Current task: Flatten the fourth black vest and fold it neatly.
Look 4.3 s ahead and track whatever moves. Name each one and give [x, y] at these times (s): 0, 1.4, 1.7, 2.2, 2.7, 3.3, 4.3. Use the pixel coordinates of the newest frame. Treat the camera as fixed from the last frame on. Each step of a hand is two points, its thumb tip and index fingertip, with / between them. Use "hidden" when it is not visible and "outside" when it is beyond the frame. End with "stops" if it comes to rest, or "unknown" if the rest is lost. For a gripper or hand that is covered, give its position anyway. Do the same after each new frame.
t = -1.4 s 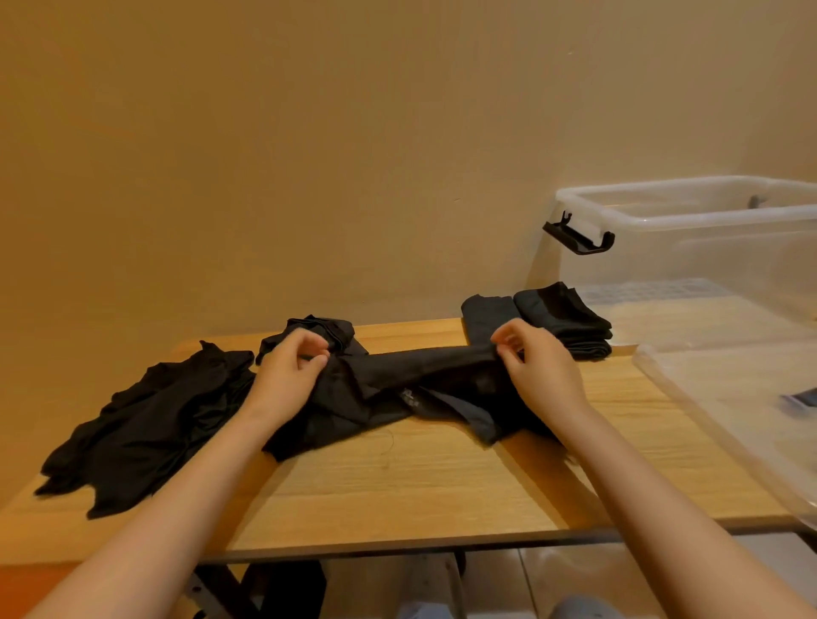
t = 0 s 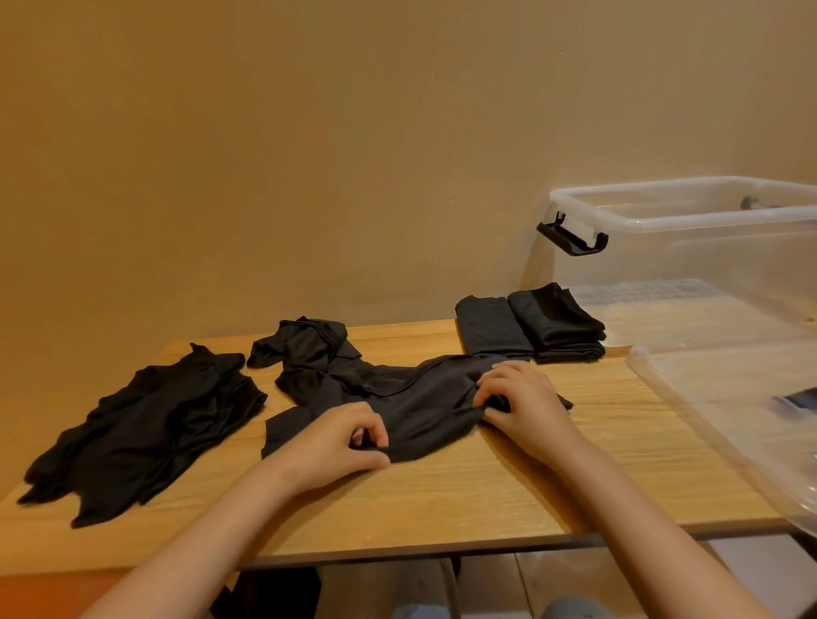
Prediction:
black V-neck vest: [411, 408] [422, 453] [425, 436] [427, 430] [419, 364] [411, 262] [443, 61]
left hand: [398, 462]/[392, 449] [369, 374]/[373, 379] [348, 299]/[340, 330] [359, 297]/[363, 301] [328, 185]/[336, 196] outside unknown
right hand: [472, 404]/[466, 396] [506, 354]/[503, 356] [516, 299]/[510, 316] [498, 315]/[498, 300] [514, 169]/[509, 181] outside unknown

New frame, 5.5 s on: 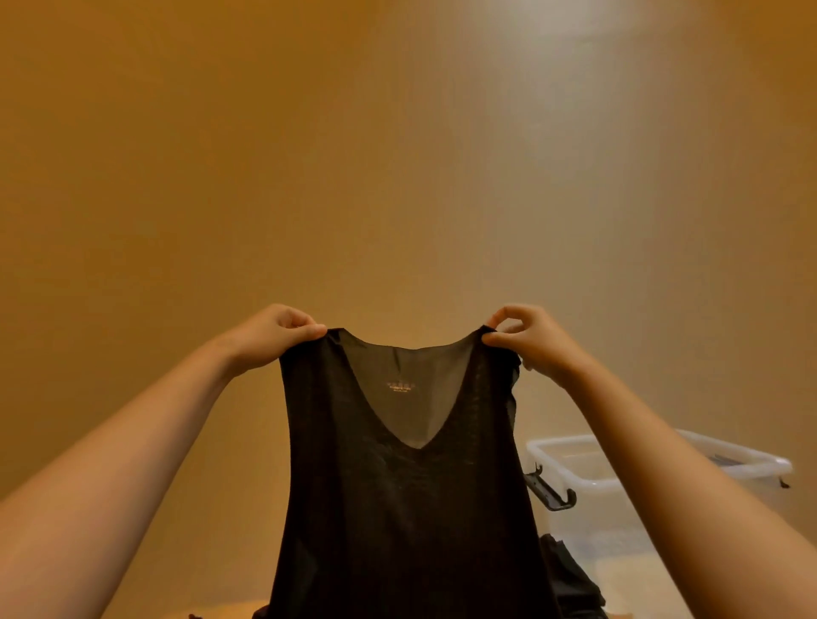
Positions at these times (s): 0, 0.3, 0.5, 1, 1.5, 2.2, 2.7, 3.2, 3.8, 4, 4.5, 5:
black V-neck vest: [411, 510] [408, 514] [414, 508] [436, 459] [455, 408] [411, 500] [409, 607] outside outside outside outside outside
left hand: [325, 325]/[329, 348] [321, 336]/[328, 348] [327, 331]/[328, 340] [315, 238]/[320, 245] [289, 129]/[302, 138] [346, 369]/[350, 374] [357, 483]/[361, 489] [375, 534]/[375, 517] outside outside outside outside
right hand: [484, 336]/[487, 335] [490, 357]/[494, 350] [485, 336]/[489, 333] [506, 234]/[503, 237] [555, 140]/[547, 139] [472, 369]/[470, 375] [450, 472]/[450, 477] [445, 540]/[442, 501] outside outside outside outside

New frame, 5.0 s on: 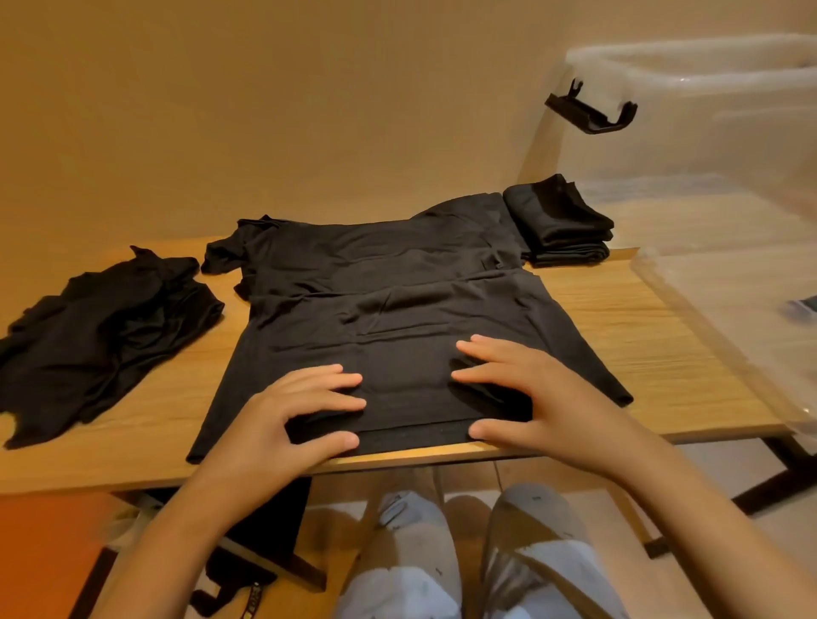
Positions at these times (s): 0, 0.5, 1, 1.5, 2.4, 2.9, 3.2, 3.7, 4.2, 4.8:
black V-neck vest: [398, 329] [398, 326] [395, 326] [394, 333] [395, 335] [398, 342] [395, 342] [398, 355] [395, 352] [416, 429]
left hand: [366, 437]/[374, 396] [347, 425]/[362, 414] [348, 411]/[357, 413] [344, 450]/[350, 446] [324, 477]/[315, 401] [292, 481]/[275, 415] [284, 495]/[272, 414] [210, 501]/[233, 439] [152, 479]/[177, 476] [56, 565]/[67, 606]
right hand: [466, 426]/[442, 368] [490, 419]/[481, 400] [509, 398]/[492, 390] [511, 435]/[496, 424] [506, 452]/[519, 367] [529, 451]/[547, 379] [531, 453]/[545, 378] [579, 455]/[567, 400] [666, 405]/[642, 398] outside/[800, 442]

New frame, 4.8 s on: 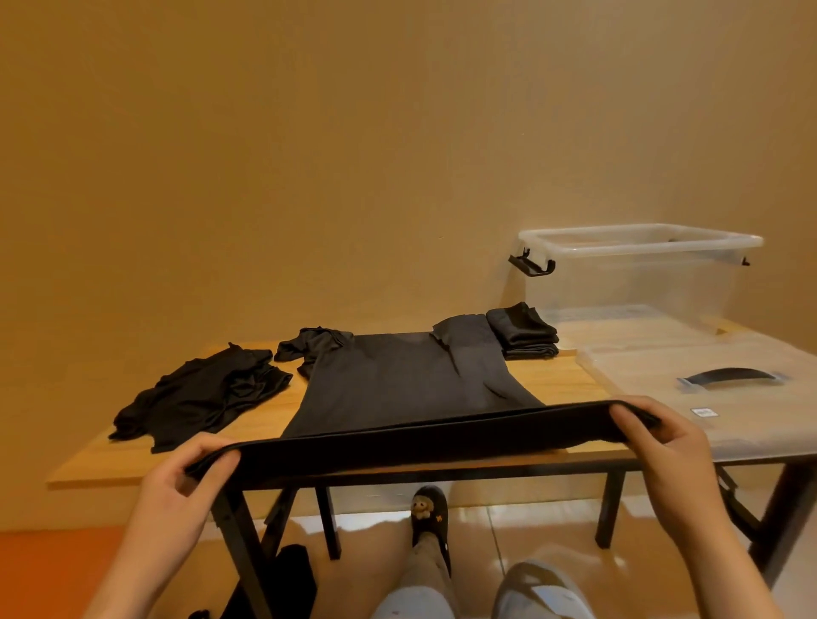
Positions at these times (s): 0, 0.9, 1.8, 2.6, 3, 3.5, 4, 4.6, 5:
black V-neck vest: [415, 402] [421, 451] [415, 413] [408, 399] [407, 401] [404, 370] [404, 390] [404, 407] [409, 382]
left hand: [239, 449]/[251, 456] [236, 464]/[248, 455] [272, 386]/[276, 393] [321, 312]/[323, 323] [331, 321]/[328, 325] [385, 395]/[391, 368] [361, 472]/[356, 436] [305, 482]/[315, 458] [298, 410]/[310, 395]
right hand: [610, 406]/[599, 401] [637, 442]/[599, 426] [562, 361]/[541, 367] [479, 303]/[480, 309] [480, 301]/[486, 307] [431, 377]/[421, 369] [420, 481]/[420, 430] [509, 456]/[503, 439] [528, 385]/[520, 378]

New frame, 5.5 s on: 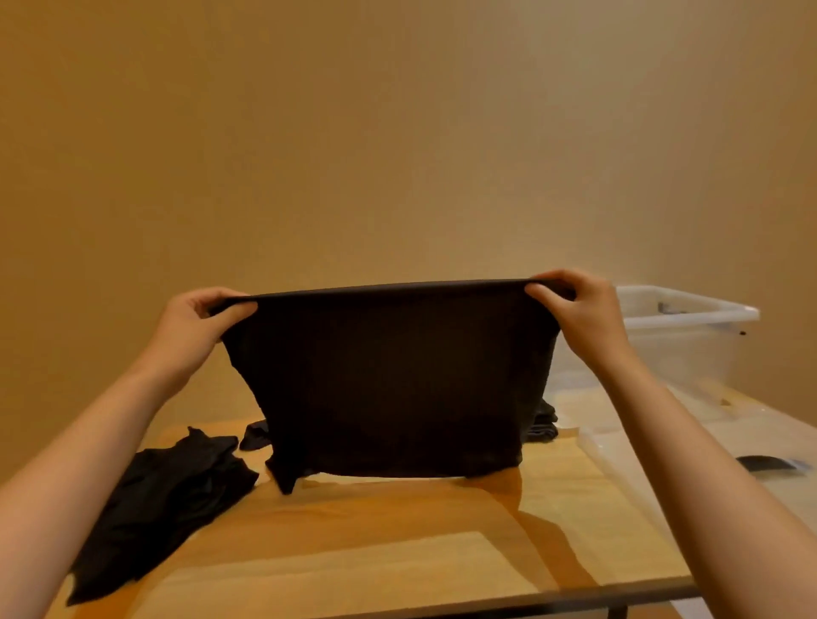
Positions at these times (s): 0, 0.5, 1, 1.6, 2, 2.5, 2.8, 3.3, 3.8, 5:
black V-neck vest: [398, 380] [400, 367] [399, 484] [396, 499] [397, 495] [398, 519] [395, 522] [398, 523] [401, 525] [456, 536]
left hand: [254, 303]/[260, 303] [219, 227]/[226, 234] [292, 378]/[292, 389] [308, 394]/[311, 396] [285, 418]/[294, 413] [248, 557]/[264, 544] [242, 559]/[255, 549] [241, 578]/[258, 559] [348, 530]/[332, 487] [534, 615]/[570, 572]
right hand: [528, 286]/[525, 280] [577, 197]/[565, 203] [490, 357]/[490, 364] [475, 382]/[475, 383] [498, 405]/[494, 403] [532, 523]/[528, 515] [542, 533]/[536, 518] [541, 556]/[540, 547] [459, 500]/[444, 485] [571, 542]/[543, 507]

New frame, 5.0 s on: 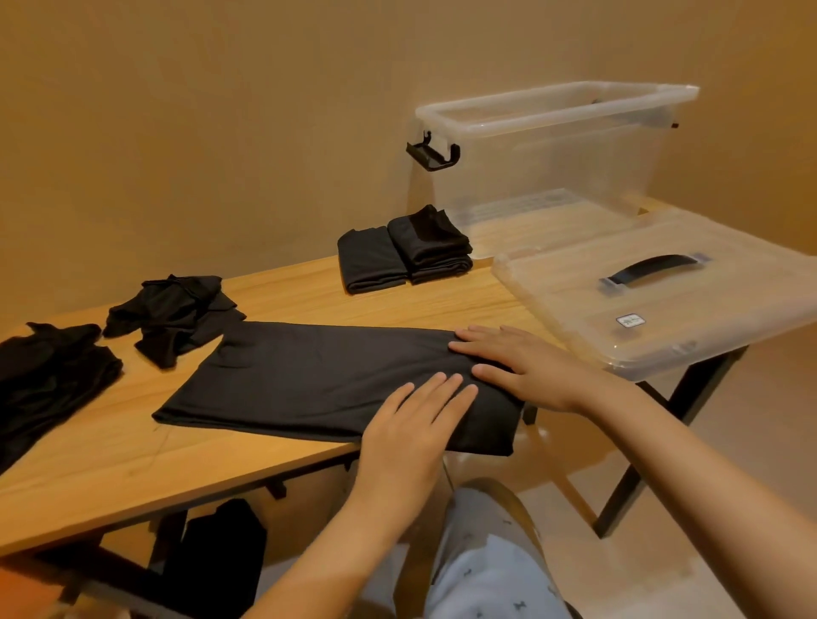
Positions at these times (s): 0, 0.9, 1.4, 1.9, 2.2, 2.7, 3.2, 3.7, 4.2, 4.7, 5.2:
black V-neck vest: [351, 383] [372, 386] [370, 381] [391, 377] [400, 381] [340, 420] [319, 377] [349, 370] [355, 367] stops
left hand: [432, 437]/[468, 394] [471, 433]/[494, 404] [397, 395]/[435, 389] [402, 393]/[426, 404] [388, 415]/[408, 434] [302, 467]/[324, 469] [241, 332]/[267, 318] [289, 327]/[289, 323] [297, 305]/[283, 298] [295, 300]/[288, 299] [307, 325]/[309, 324]
right hand: [471, 367]/[446, 339] [500, 390]/[480, 352] [492, 400]/[474, 378] [513, 415]/[506, 418] [493, 407]/[491, 410] [412, 434]/[420, 442] [371, 298]/[360, 310] [381, 308]/[386, 293] [375, 301]/[380, 290] [381, 290]/[384, 278] [362, 302]/[368, 300]

